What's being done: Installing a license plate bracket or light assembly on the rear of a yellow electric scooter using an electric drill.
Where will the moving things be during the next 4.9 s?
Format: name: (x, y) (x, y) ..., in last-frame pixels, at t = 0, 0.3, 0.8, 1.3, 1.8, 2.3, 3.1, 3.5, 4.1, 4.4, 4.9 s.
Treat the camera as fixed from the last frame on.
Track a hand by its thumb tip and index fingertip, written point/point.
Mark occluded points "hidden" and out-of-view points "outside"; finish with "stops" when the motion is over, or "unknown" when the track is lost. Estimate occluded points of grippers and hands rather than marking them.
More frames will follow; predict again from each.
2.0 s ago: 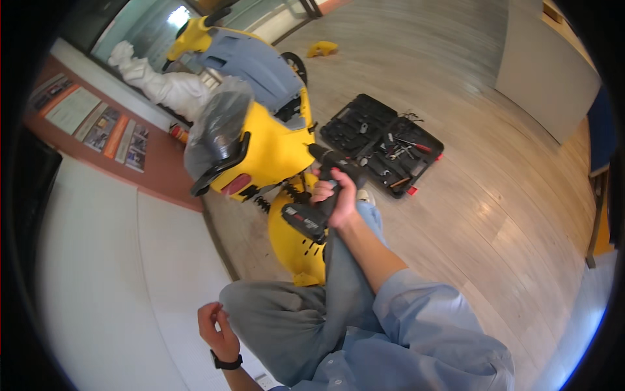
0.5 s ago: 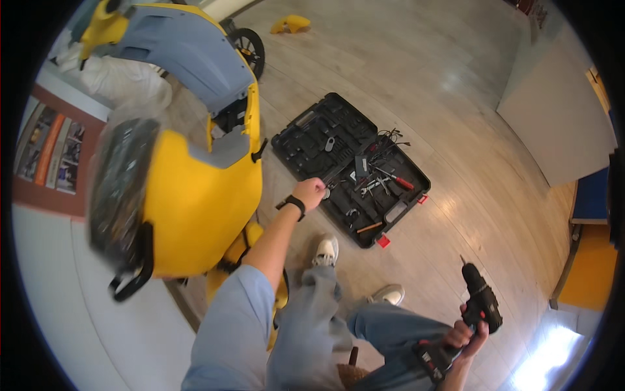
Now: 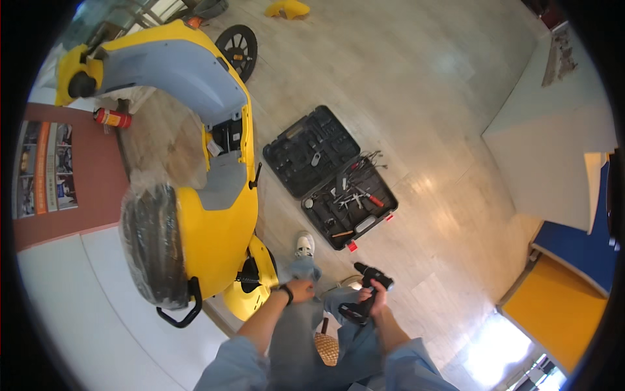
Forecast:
black cordless drill: (370, 287) (371, 287) (374, 175) (391, 154) (386, 151) (387, 149) (374, 148) (362, 152) (356, 301) (332, 312) (318, 309)
brass-tinted screwdriver bit: hidden hidden hidden hidden hidden hidden hidden hidden (334, 276) (313, 284) (287, 275)
left hand: (314, 298)/(312, 291) (302, 308)/(301, 305) (304, 156)/(302, 161) (316, 128)/(313, 131) (315, 126)/(313, 128) (318, 130)/(316, 134) (331, 189)/(329, 187) (299, 254)/(302, 243) (304, 315)/(307, 309) (286, 294)/(287, 291) (272, 283)/(274, 277)
right hand: (372, 281)/(359, 281) (367, 275)/(357, 279) (364, 174)/(362, 180) (382, 157)/(381, 163) (377, 153)/(376, 161) (380, 151)/(379, 158) (370, 142)/(366, 148) (354, 144)/(348, 151) (355, 295)/(347, 296) (333, 307)/(323, 305) (321, 314)/(308, 303)

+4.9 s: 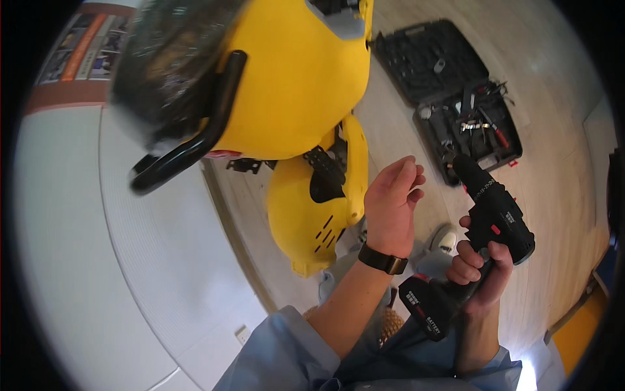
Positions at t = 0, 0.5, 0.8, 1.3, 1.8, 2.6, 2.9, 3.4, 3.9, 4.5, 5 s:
black cordless drill: (488, 235) (465, 245) (458, 276) (446, 241) (437, 230) (407, 228) (393, 228) (391, 227) (385, 233) (363, 231) (357, 229)
small dark screw: hidden hidden hidden (313, 151) (325, 155) (316, 155) (316, 148) (318, 141) (316, 142) (319, 141) (322, 140)
brass-tinted screwdriver bit: (446, 150) (421, 149) (405, 149) (378, 150) (373, 138) (342, 152) (335, 155) (332, 154) (329, 160) (314, 164) (314, 162)
left hand: (406, 167)/(409, 160) (338, 210)/(339, 202) (300, 194)/(301, 190) (312, 155)/(314, 152) (319, 160)/(324, 151) (308, 160)/(313, 153) (309, 152)/(317, 148) (315, 148)/(321, 142) (311, 149)/(319, 142) (313, 146)/(320, 140) (316, 147)/(323, 142)
right hand: (495, 245)/(467, 221) (470, 250)/(446, 223) (434, 290)/(432, 245) (420, 272)/(422, 243) (412, 275)/(420, 236) (382, 266)/(390, 242) (376, 262)/(384, 231) (373, 262)/(381, 229) (375, 267)/(380, 232) (364, 259)/(368, 218) (359, 254)/(367, 212)

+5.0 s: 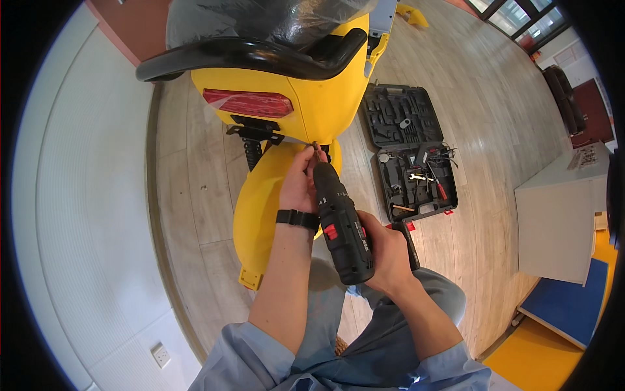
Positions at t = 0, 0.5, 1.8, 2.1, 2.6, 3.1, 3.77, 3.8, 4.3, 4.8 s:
left hand: (308, 149)/(314, 147) (309, 148)/(316, 145) (312, 145)/(321, 143) (309, 145)/(319, 143) (313, 146)/(322, 144) (313, 146)/(320, 144) (310, 147)/(321, 146) (310, 148)/(321, 148) (311, 150)/(326, 153) (317, 151)/(329, 154)
right hand: (343, 252)/(355, 214) (342, 249)/(357, 210) (343, 244)/(357, 207) (341, 244)/(354, 207) (344, 243)/(356, 208) (356, 239)/(361, 206) (345, 239)/(357, 207) (345, 240)/(358, 208) stops

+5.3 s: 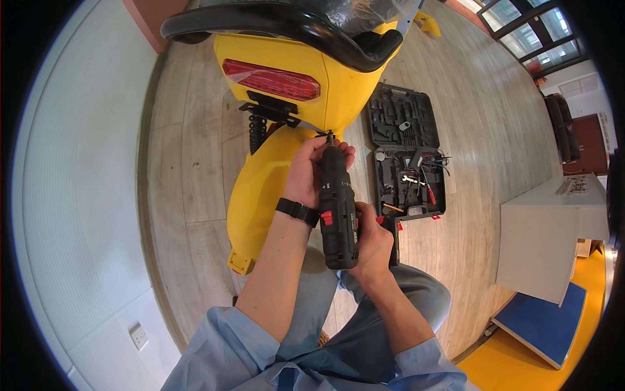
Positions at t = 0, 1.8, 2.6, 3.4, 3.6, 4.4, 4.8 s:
black cordless drill: (339, 211) (413, 219) (471, 225) (449, 194) (462, 228) (463, 254) (460, 250)
brass-tinted screwdriver bit: (331, 141) (378, 133) (492, 152) (495, 225) (493, 239) (486, 256) (485, 256)
left hand: (322, 137)/(338, 143) (318, 146)/(326, 153) (491, 161)/(494, 178) (462, 237)/(464, 219) (466, 253)/(470, 234) (461, 274)/(466, 257) (462, 269)/(462, 249)
right hand: (337, 231)/(356, 207) (391, 247)/(386, 215) (441, 243)/(460, 228) (477, 226)/(483, 217) (482, 235)/(481, 232) (488, 273)/(495, 236) (469, 268)/(476, 246)

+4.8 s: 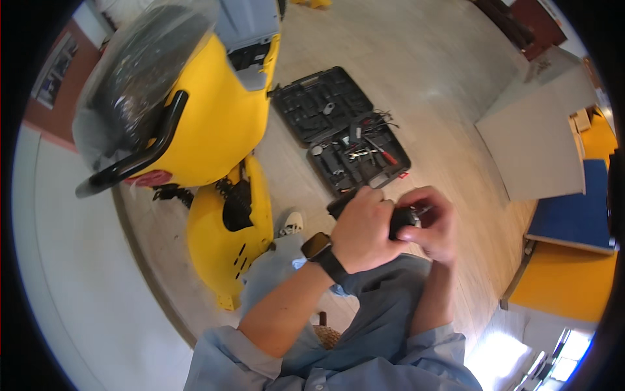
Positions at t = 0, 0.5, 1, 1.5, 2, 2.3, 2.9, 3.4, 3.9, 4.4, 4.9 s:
black cordless drill: (386, 217) (386, 228) (387, 232) (380, 226) (389, 223) (367, 217) (371, 212) (357, 187) (351, 169) (335, 162) (361, 162)
brass-tinted screwdriver bit: (423, 210) (452, 214) (455, 218) (451, 209) hidden hidden hidden hidden hidden hidden hidden
short metal socket bit: hidden hidden hidden hidden hidden hidden hidden hidden (425, 171) (411, 186) hidden
left hand: (402, 234)/(392, 214) (424, 244)/(410, 228) (429, 245)/(414, 230) (421, 239)/(408, 225) (433, 236)/(416, 221) (425, 218)/(407, 202) (431, 200)/(411, 190) (414, 190)/(392, 176) (372, 188)/(353, 178) (346, 177)/(334, 167) (385, 177)/(371, 164)
right hand: (399, 234)/(406, 203) (447, 227)/(446, 216) (425, 249)/(433, 215) (449, 217)/(447, 210) (377, 186)/(379, 184) (353, 185)/(356, 184) (316, 178)/(318, 175) (341, 152)/(341, 148) (415, 172)/(420, 158) (397, 189)/(402, 172) (379, 148)/(378, 144)

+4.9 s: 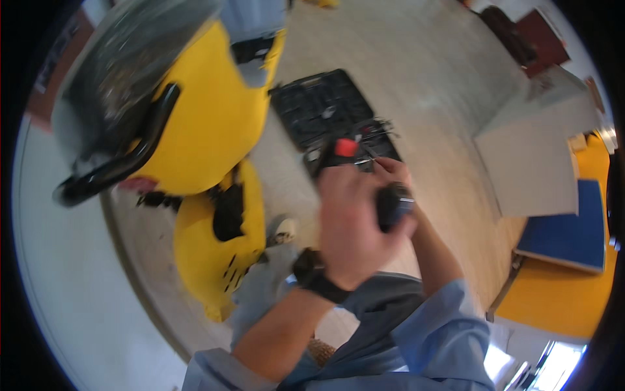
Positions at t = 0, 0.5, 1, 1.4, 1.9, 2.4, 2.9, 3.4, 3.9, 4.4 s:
black cordless drill: (371, 191) (356, 220) (359, 228) (358, 218) (369, 187) (360, 197) (366, 202) (376, 199) (357, 197) (351, 194)
silver driver bit: hidden hidden hidden hidden (440, 178) (405, 198) (376, 201) (382, 205) (360, 201) (354, 193)
left hand: (395, 208)/(382, 194) (421, 218)/(398, 202) (422, 220)/(399, 207) (426, 217)/(403, 199) (392, 212)/(380, 195) (374, 224)/(363, 212) (381, 222)/(373, 201) (382, 226)/(372, 198) (370, 218)/(361, 202) (365, 218)/(354, 199)
right hand: (378, 167)/(377, 162) (333, 199)/(337, 196) (335, 193)/(336, 193) (342, 191)/(341, 190) (445, 174)/(443, 162) (406, 201)/(412, 186) (411, 206)/(412, 187) (370, 239)/(381, 199) (405, 216)/(420, 194) (385, 242)/(407, 210)

